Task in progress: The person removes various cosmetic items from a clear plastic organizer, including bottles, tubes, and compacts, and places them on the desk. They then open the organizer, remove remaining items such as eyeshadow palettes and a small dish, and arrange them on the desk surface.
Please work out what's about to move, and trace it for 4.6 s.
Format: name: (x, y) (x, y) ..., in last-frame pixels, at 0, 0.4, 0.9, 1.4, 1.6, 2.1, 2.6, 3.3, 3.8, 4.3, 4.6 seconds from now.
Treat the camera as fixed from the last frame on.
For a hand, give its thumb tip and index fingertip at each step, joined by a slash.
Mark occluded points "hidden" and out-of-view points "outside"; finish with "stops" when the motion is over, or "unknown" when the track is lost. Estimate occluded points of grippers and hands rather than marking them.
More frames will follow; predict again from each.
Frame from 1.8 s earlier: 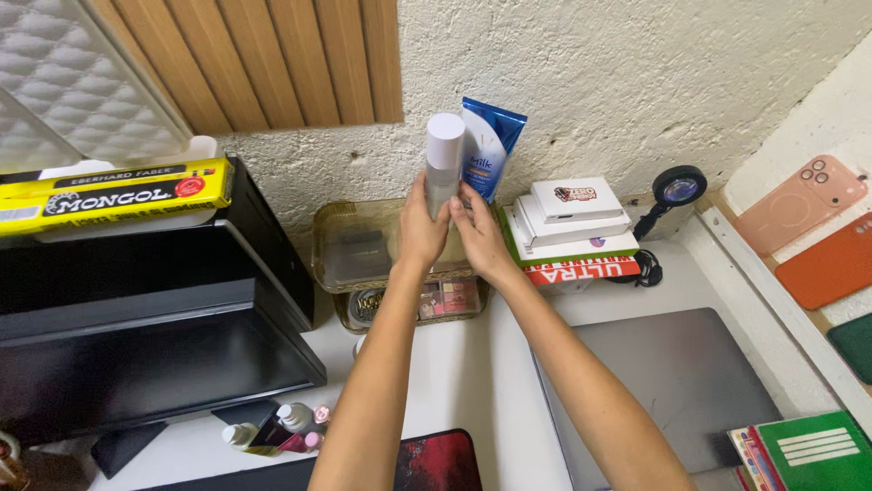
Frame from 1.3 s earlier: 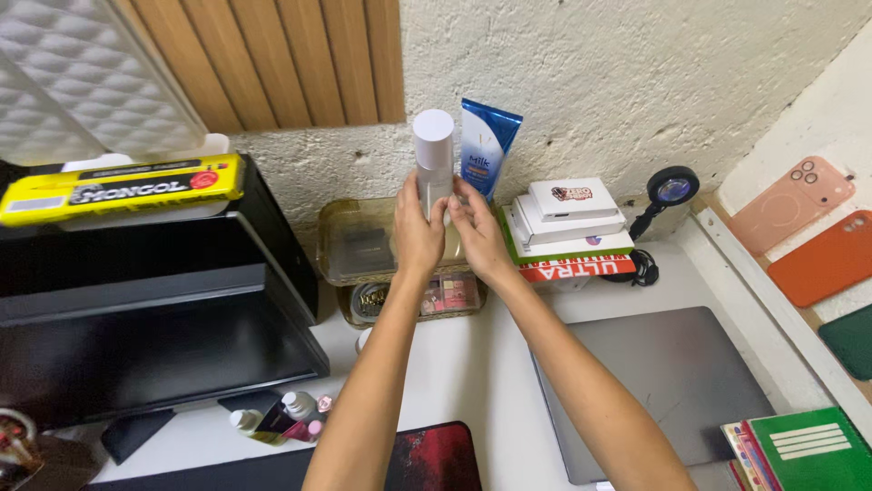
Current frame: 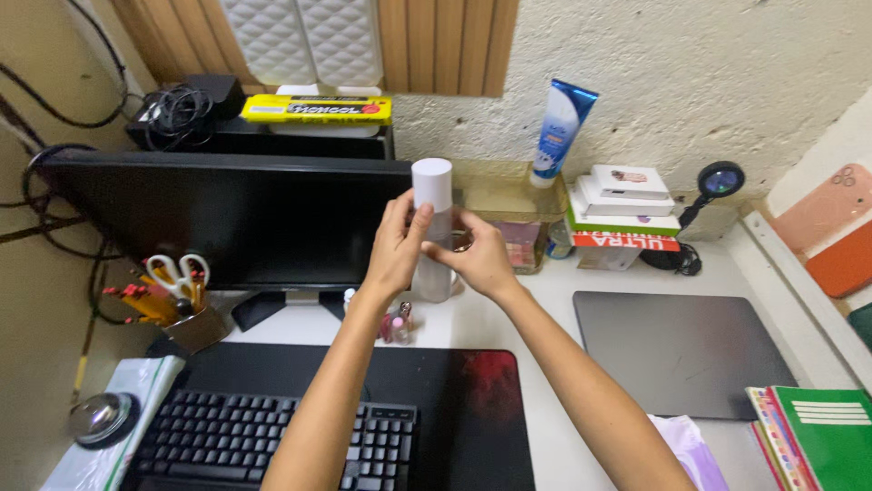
tall clear bottle with white cap: (432, 228) (350, 269) (305, 294) (316, 301) (318, 303) (325, 304) stops
left hand: (429, 210)/(424, 192) (369, 245)/(347, 233) (322, 287)/(301, 261) (328, 305)/(308, 275) (330, 307)/(312, 278) (335, 310)/(317, 278) (333, 288)/(303, 259) (423, 236)/(424, 235) (508, 212)/(500, 186) (546, 184)/(537, 151) (544, 167)/(524, 133)
right hand: (426, 248)/(438, 214) (348, 292)/(358, 260) (317, 300)/(316, 270) (326, 305)/(327, 290) (329, 306)/(327, 287) (341, 306)/(334, 271) (347, 299)/(336, 259) (452, 261)/(445, 250) (536, 227)/(529, 216) (577, 191)/(572, 177) (563, 165)/(576, 141)

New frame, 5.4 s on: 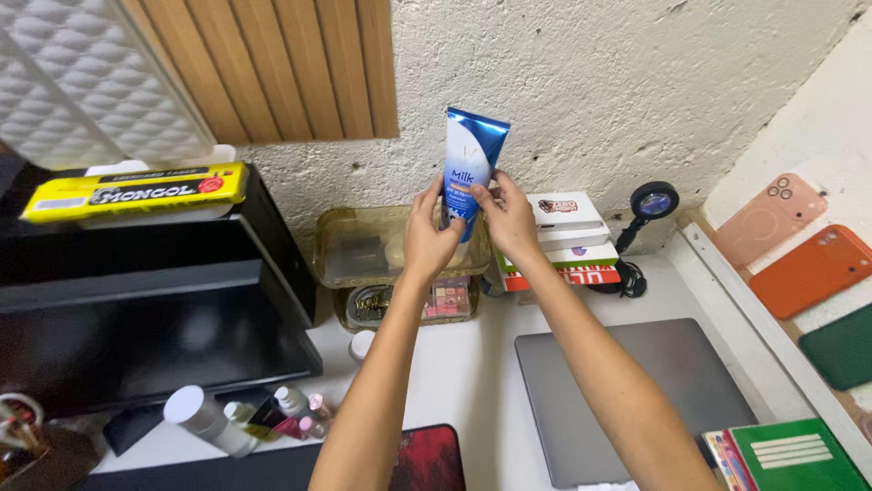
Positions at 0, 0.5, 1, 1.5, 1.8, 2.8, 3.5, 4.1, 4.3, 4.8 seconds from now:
blue lotion tube: (467, 169) (442, 232) (346, 342) (136, 454) (59, 484) (174, 409) (178, 412) (157, 419) stops
left hand: (459, 221)/(438, 173) (450, 289)/(411, 236) (339, 344)/(338, 321) (117, 418)/(130, 406) (58, 447)/(68, 435) (172, 403)/(166, 395) (179, 408)/(165, 387) (137, 422)/(81, 400) (169, 413)/(119, 394) (336, 394)/(333, 369)
right hand: (473, 185)/(481, 174) (450, 250)/(456, 223) (364, 346)/(359, 308) (172, 446)/(179, 400) (149, 469)/(138, 400) (183, 419)/(197, 378) (189, 428)/(190, 381) (244, 416)/(239, 375) (298, 403)/(294, 366) (421, 383)/(421, 357)

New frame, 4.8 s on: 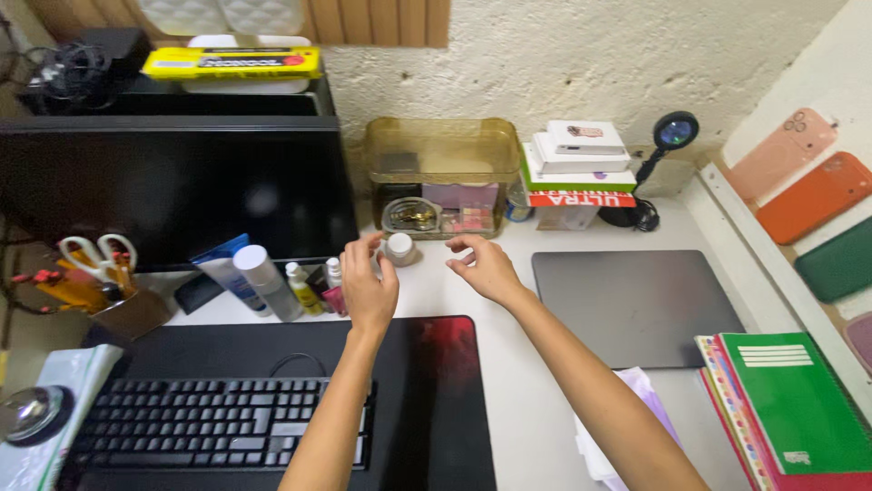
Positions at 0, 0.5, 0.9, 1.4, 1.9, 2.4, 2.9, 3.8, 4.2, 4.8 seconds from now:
small jar with white lid: (399, 248) (409, 246) (404, 253) (409, 263) (424, 272) (390, 303) (344, 334) (330, 325) (321, 327) (321, 327)
left hand: (380, 257)/(379, 236) (422, 264)/(396, 230) (418, 270)/(391, 236) (419, 272)/(400, 250) (435, 281)/(415, 255) (399, 316)/(380, 287) (346, 351)/(330, 316) (333, 316)/(327, 300) (388, 265)/(384, 259) (405, 182)/(392, 190)
right hand: (449, 265)/(450, 246) (441, 265)/(440, 253) (419, 255)/(423, 245) (426, 261)/(423, 254) (434, 255)/(428, 264) (398, 284)/(402, 293) (360, 327)/(359, 327) (367, 325)/(364, 320) (443, 275)/(434, 272) (508, 179)/(507, 181)

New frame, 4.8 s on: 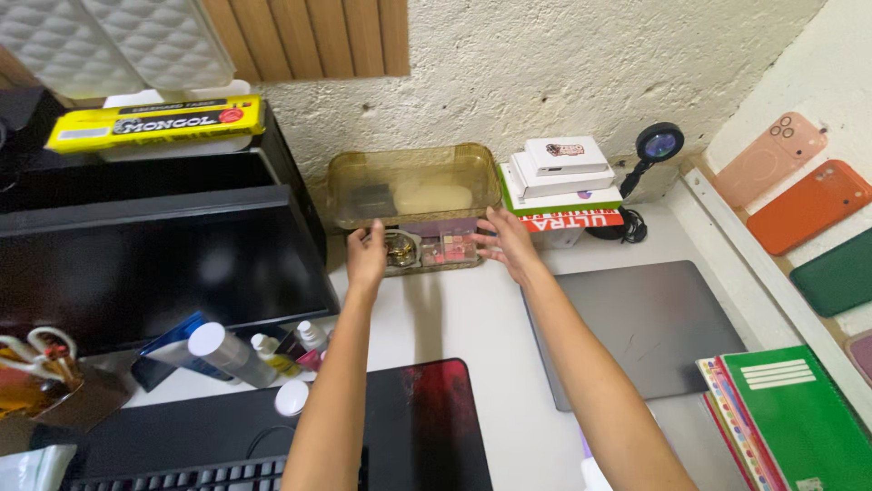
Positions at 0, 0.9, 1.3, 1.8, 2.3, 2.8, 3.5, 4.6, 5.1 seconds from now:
frosted white oblong bottle: (432, 198) (432, 198) (432, 198) (432, 198) (429, 207) (433, 215) (431, 291) (198, 425) (226, 416)
amber two-tier plastic organizer: (416, 206) (415, 220) stops
left hand: (379, 222)/(365, 230) (370, 228)/(377, 241) (371, 237)/(370, 247) (423, 252)/(423, 251) (444, 243)/(441, 229) (416, 260)/(414, 255) (397, 291)/(380, 279) (156, 434)/(141, 423) (194, 419)/(177, 418)
right hand: (490, 212)/(489, 210) (491, 218)/(490, 223) (506, 243)/(496, 234) (455, 256)/(471, 228) (447, 237)/(455, 209) (447, 240)/(459, 216) (466, 308)/(469, 281) (247, 453)/(254, 397) (240, 442)/(270, 396)

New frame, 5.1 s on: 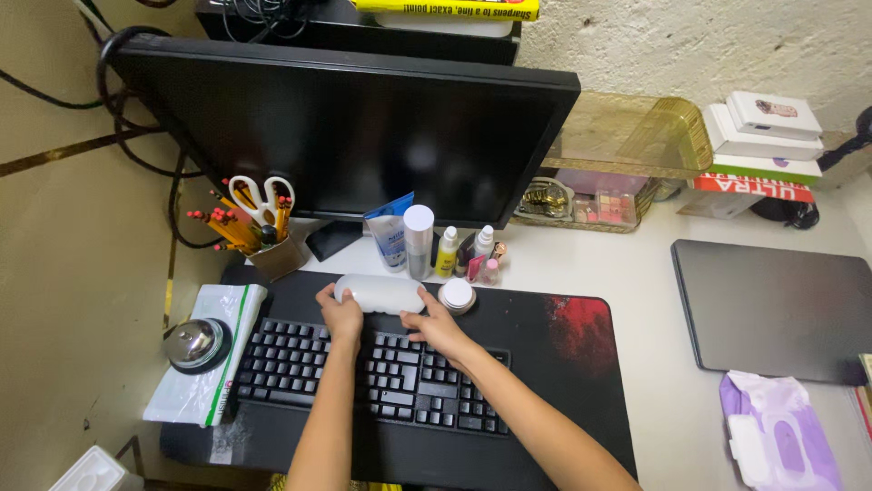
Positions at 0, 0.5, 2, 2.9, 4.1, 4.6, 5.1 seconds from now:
frosted white oblong bottle: (380, 293) (398, 295) stops
amber two-tier plastic organizer: (616, 158) (616, 158) (607, 157) (631, 225) (645, 238) stops
small square eyeshadow palette: (616, 209) (616, 209) (616, 209) (616, 209) (616, 209) (635, 293) (597, 324)
left hand: (346, 290)/(330, 285) (379, 279)/(356, 260) (559, 166)/(553, 177) (573, 226)/(557, 236) (604, 316)/(585, 291) (613, 314)/(600, 294) (563, 333)/(551, 322)
right hand: (401, 315)/(418, 287) (436, 310)/(426, 296) (693, 181)/(660, 184) (726, 242)/(691, 246) (642, 318)/(648, 297) (639, 316)/(638, 301) (595, 345)/(592, 319)

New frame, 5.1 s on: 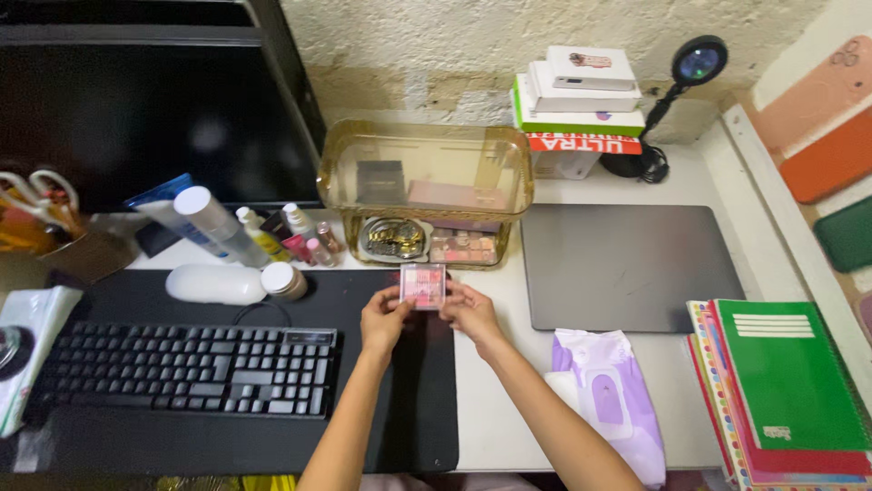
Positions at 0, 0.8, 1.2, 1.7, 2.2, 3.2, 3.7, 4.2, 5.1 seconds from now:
small square eyeshadow palette: (422, 286) (405, 319) stops
rectangular eyeshadow palette: (463, 248) (463, 248) (463, 248) (467, 239) (468, 239) (414, 289) (411, 315) stops
left hand: (412, 302)/(404, 292) (397, 330)/(382, 320) (426, 286)/(409, 269) (450, 264)/(425, 251) (449, 264)/(428, 255) (389, 303)/(380, 297) (385, 330)/(378, 325) (378, 306)/(364, 300) (380, 249)/(365, 236)
right hand: (443, 309)/(444, 284) (434, 330)/(434, 311) (467, 295)/(478, 270) (477, 278)/(497, 254) (478, 264)/(495, 249) (440, 308)/(451, 288) (440, 329)/(447, 313) (447, 318)/(453, 302) (440, 242)/(437, 238)

